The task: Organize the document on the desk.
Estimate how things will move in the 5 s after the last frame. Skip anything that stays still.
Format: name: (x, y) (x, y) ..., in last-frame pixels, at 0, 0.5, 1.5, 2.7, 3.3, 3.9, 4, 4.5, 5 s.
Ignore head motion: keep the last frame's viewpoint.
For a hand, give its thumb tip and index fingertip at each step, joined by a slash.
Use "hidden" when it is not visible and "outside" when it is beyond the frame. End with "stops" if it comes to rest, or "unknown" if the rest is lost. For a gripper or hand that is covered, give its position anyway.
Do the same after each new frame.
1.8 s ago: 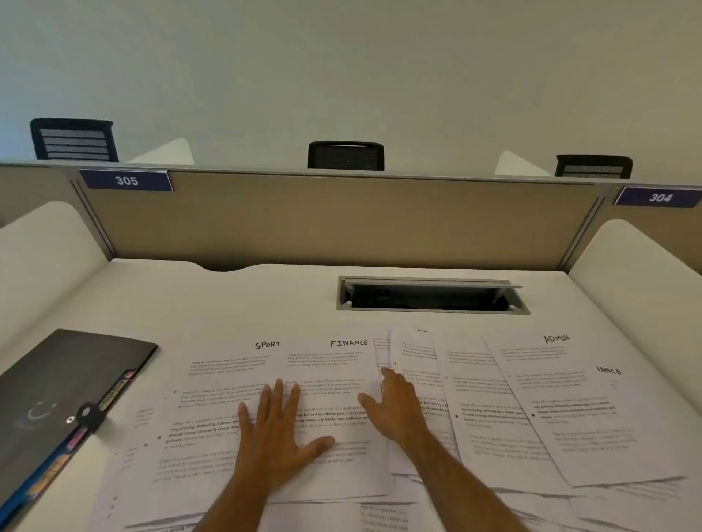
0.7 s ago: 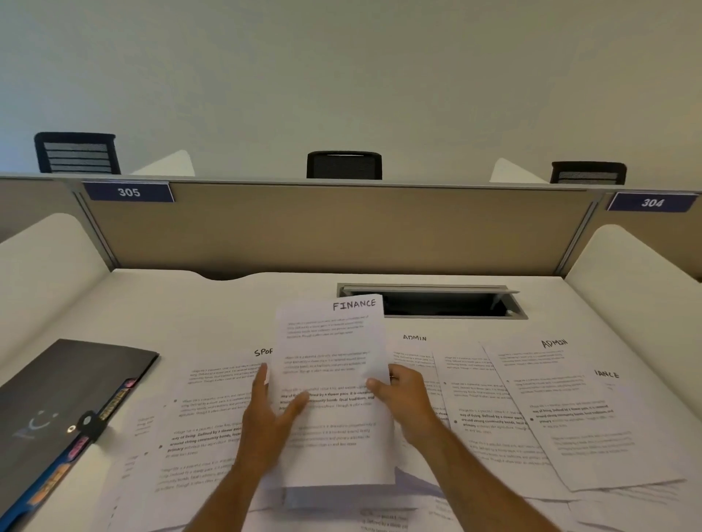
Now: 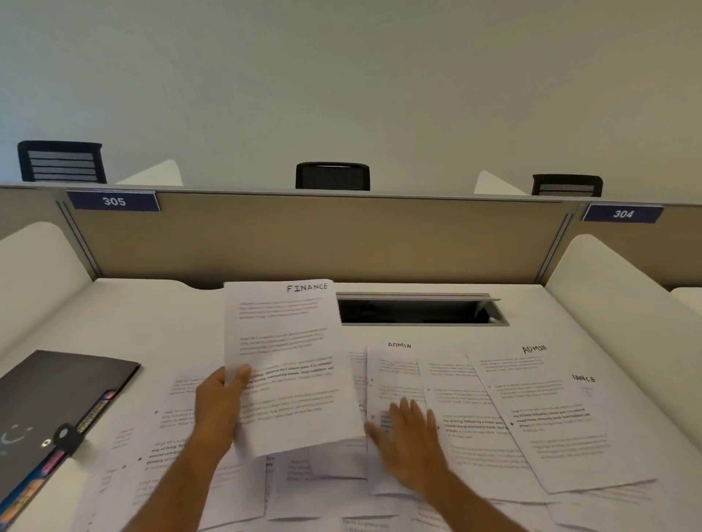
sheet headed FINANCE in black: (291, 364) (262, 369) (285, 390) (303, 394) (314, 395) (350, 399) (357, 400) (381, 401) (387, 404)
sheet headed FINANCE in black: (592, 444) (592, 444) (592, 444) (592, 444) (592, 444) (584, 446) (589, 445) (596, 425) (524, 335)
sheet headed ADMIN in black: (551, 414) (551, 414) (551, 414) (552, 417) (471, 417) (492, 417) stops
sheet headed HR in black: hidden (366, 436) (382, 429) (432, 425) stops
left hand: (248, 368)/(249, 367) (219, 378)/(220, 379) (243, 388)/(243, 387) (263, 391)/(262, 388) (274, 390)/(274, 388) (308, 391)/(307, 388) (316, 391)/(315, 387) (340, 392)/(340, 388) (346, 393)/(349, 390)
right hand: (367, 422)/(391, 402) (323, 470)/(355, 418) (373, 451)/(402, 415) (488, 428)/(532, 419) (449, 420)/(467, 395) (575, 445)/(654, 463) (577, 447)/(654, 461) (637, 428)/(637, 427) (552, 354)/(553, 350)

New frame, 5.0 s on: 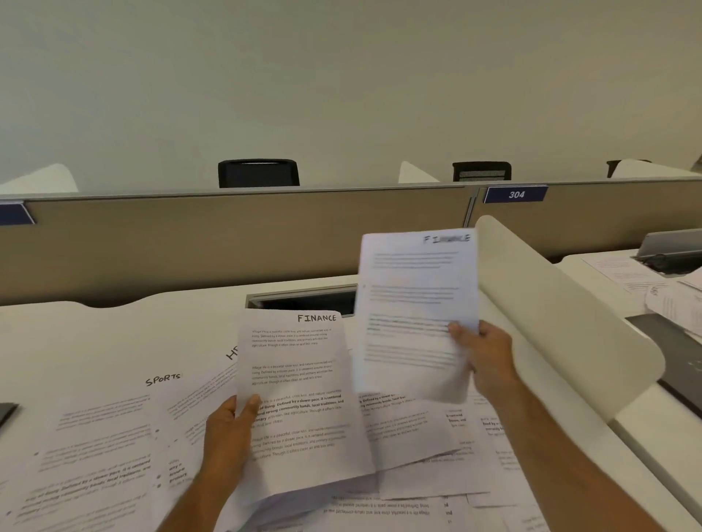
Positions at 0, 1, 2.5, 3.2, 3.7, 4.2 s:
sheet headed FINANCE in black: (302, 400) (305, 416) (319, 410) (314, 409) (295, 415) (280, 416)
sheet headed ADMIN in black: (393, 411) (393, 411) (393, 411) (393, 411) (377, 390) (429, 402)
sheet headed SPORTS in black: (423, 409) (423, 409) (423, 409) (423, 409) (409, 409) (460, 418)
sheet headed HR in blue: hidden (506, 424) (458, 410) (472, 407) (516, 420) (516, 420)
sheet headed SPORTS in blue: hidden hidden (515, 451) (562, 454) stops
left hand: (257, 397)/(261, 394) (256, 411)/(257, 397) (271, 404)/(272, 393) (266, 402)/(267, 391) (247, 408)/(247, 396) (232, 412)/(231, 400)
right hand: (449, 328)/(451, 324) (445, 403)/(478, 400) (474, 422)/(527, 402) (471, 418)/(477, 396) (418, 425)/(427, 396) (419, 422)/(445, 395)

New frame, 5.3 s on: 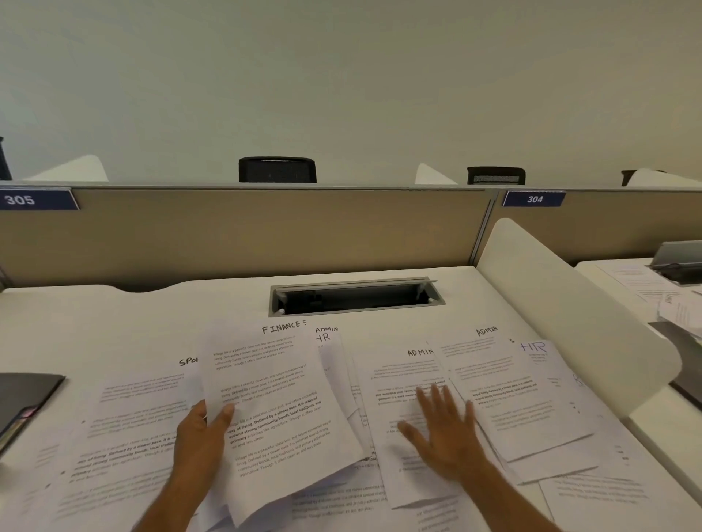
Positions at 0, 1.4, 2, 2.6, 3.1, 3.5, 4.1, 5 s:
sheet headed FINANCE in black: (274, 410) (268, 408) (269, 410) (274, 400) (290, 397) (296, 393) hidden hidden
sheet headed FINANCE in black: hidden (391, 474) (402, 462) (411, 440) (403, 313) (328, 400) (306, 409) (192, 410)
sheet headed ADMIN in black: (415, 422) (459, 419) stops
sheet headed HR in black: hidden (328, 465) (328, 465) (328, 465) hidden hidden hidden (320, 383)
left hand: (228, 406)/(227, 397) (224, 406)/(223, 395) (223, 408)/(222, 398) (228, 401)/(229, 391) (245, 392)/(245, 385) (259, 389)/(263, 391) (263, 406)/(264, 397) (147, 418)/(144, 416)
right hand: (403, 425)/(421, 385) (350, 440)/(369, 399) (368, 429)/(401, 387) (398, 383)/(405, 381) (449, 281)/(446, 286) (372, 351)/(370, 357) (345, 361)/(348, 371) (326, 445)/(340, 396)

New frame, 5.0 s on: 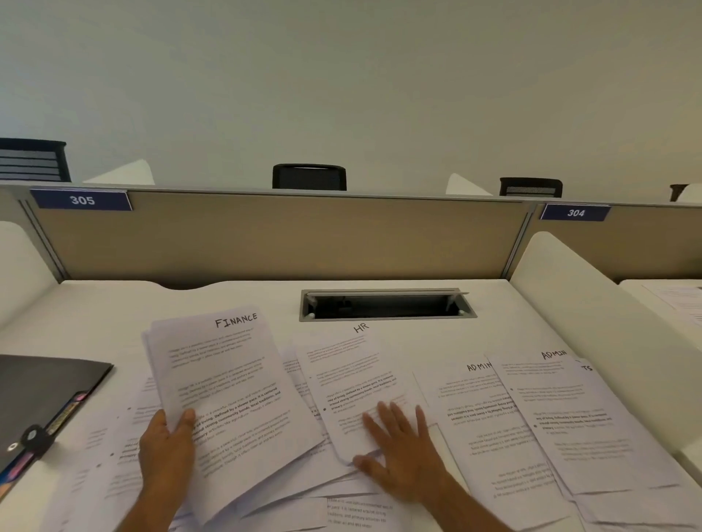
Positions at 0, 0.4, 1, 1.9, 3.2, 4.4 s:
sheet headed FINANCE in black: (228, 406) (231, 406) (229, 406) (343, 372) (369, 373) (364, 376)
sheet headed HR in black: (353, 389) (417, 385) (432, 373) stops
sheet headed SPORTS in black: hidden (311, 420) (355, 409) hidden hidden hidden
sheet headed ADMIN in blue: hidden hidden hidden hidden (210, 440) (224, 453)
left hand: (187, 411)/(185, 408) (189, 411)/(184, 406) (186, 410)/(183, 406) (246, 409)/(246, 410) (234, 447)/(214, 409) (180, 441)/(136, 433)
right hand: (356, 452)/(370, 404) (369, 430)/(398, 386) (351, 458)/(378, 425) (379, 390)/(377, 383) (398, 388)/(399, 379) (395, 392)/(395, 382)

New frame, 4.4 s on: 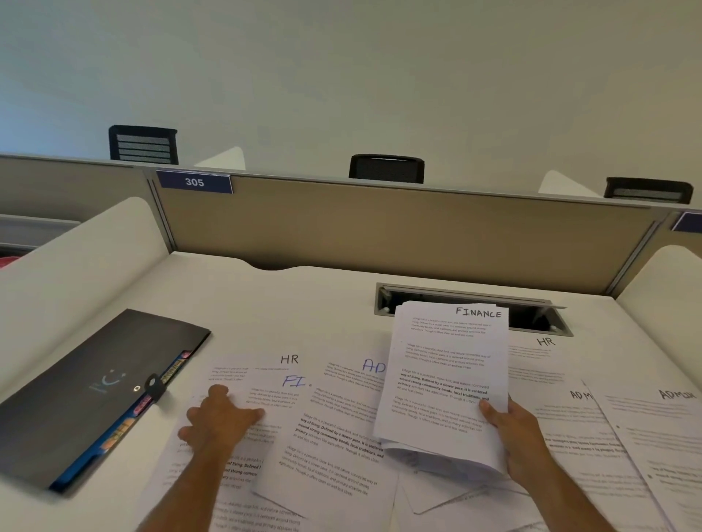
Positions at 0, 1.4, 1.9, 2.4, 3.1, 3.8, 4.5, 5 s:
sheet headed FINANCE in black: (444, 382) (433, 374) (398, 346) (385, 355) (378, 359) (316, 335) (279, 333) (277, 336)
sheet headed FINANCE in blue: (247, 461) (238, 417) (263, 327) (357, 365) hidden hidden hidden hidden
sheet headed SPORTS in black: hidden hidden hidden hidden hidden hidden (388, 408) (378, 426)
sheet headed ADMIN in blue: (335, 439) (335, 439) (335, 439) (335, 439) (335, 439) (346, 440) (290, 454) (290, 454)
left hand: (265, 411)/(228, 396) (220, 361)/(218, 368) (227, 280)/(220, 283) (314, 304)/(335, 318) (343, 335)/(332, 318) (276, 331)/(273, 330) (244, 335)/(239, 331) (243, 340)/(237, 333)
right hand: (479, 405)/(478, 394) (465, 402)/(464, 392) (435, 375)/(431, 364) (421, 384)/(422, 368) (411, 367)/(424, 342) (362, 412)/(374, 403) (318, 484)/(337, 420) (340, 482)/(365, 416)

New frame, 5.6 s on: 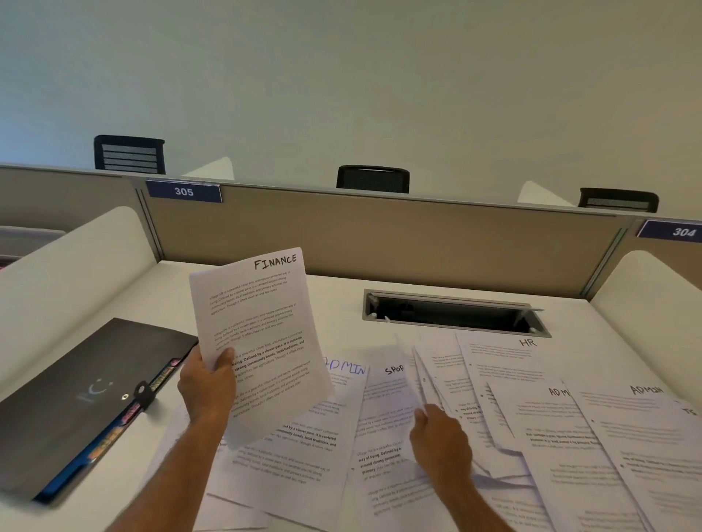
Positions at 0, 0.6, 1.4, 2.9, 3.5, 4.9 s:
sheet headed FINANCE in black: (261, 346) (265, 341) (274, 344) (278, 349) (282, 349) (290, 349)
sheet headed SPORTS in black: (415, 389) (378, 414) (316, 415) (316, 415) (316, 415) hidden
left hand: (228, 350)/(220, 344) (234, 347)/(227, 342) (242, 351)/(235, 349) (247, 355)/(240, 354) (252, 355)/(245, 352) (260, 355)/(252, 352)
right hand: (421, 405)/(422, 413) (338, 469)/(346, 432) (374, 473)/(400, 426) (335, 490)/(365, 426) (327, 496)/(364, 434) (358, 495)/(384, 435)

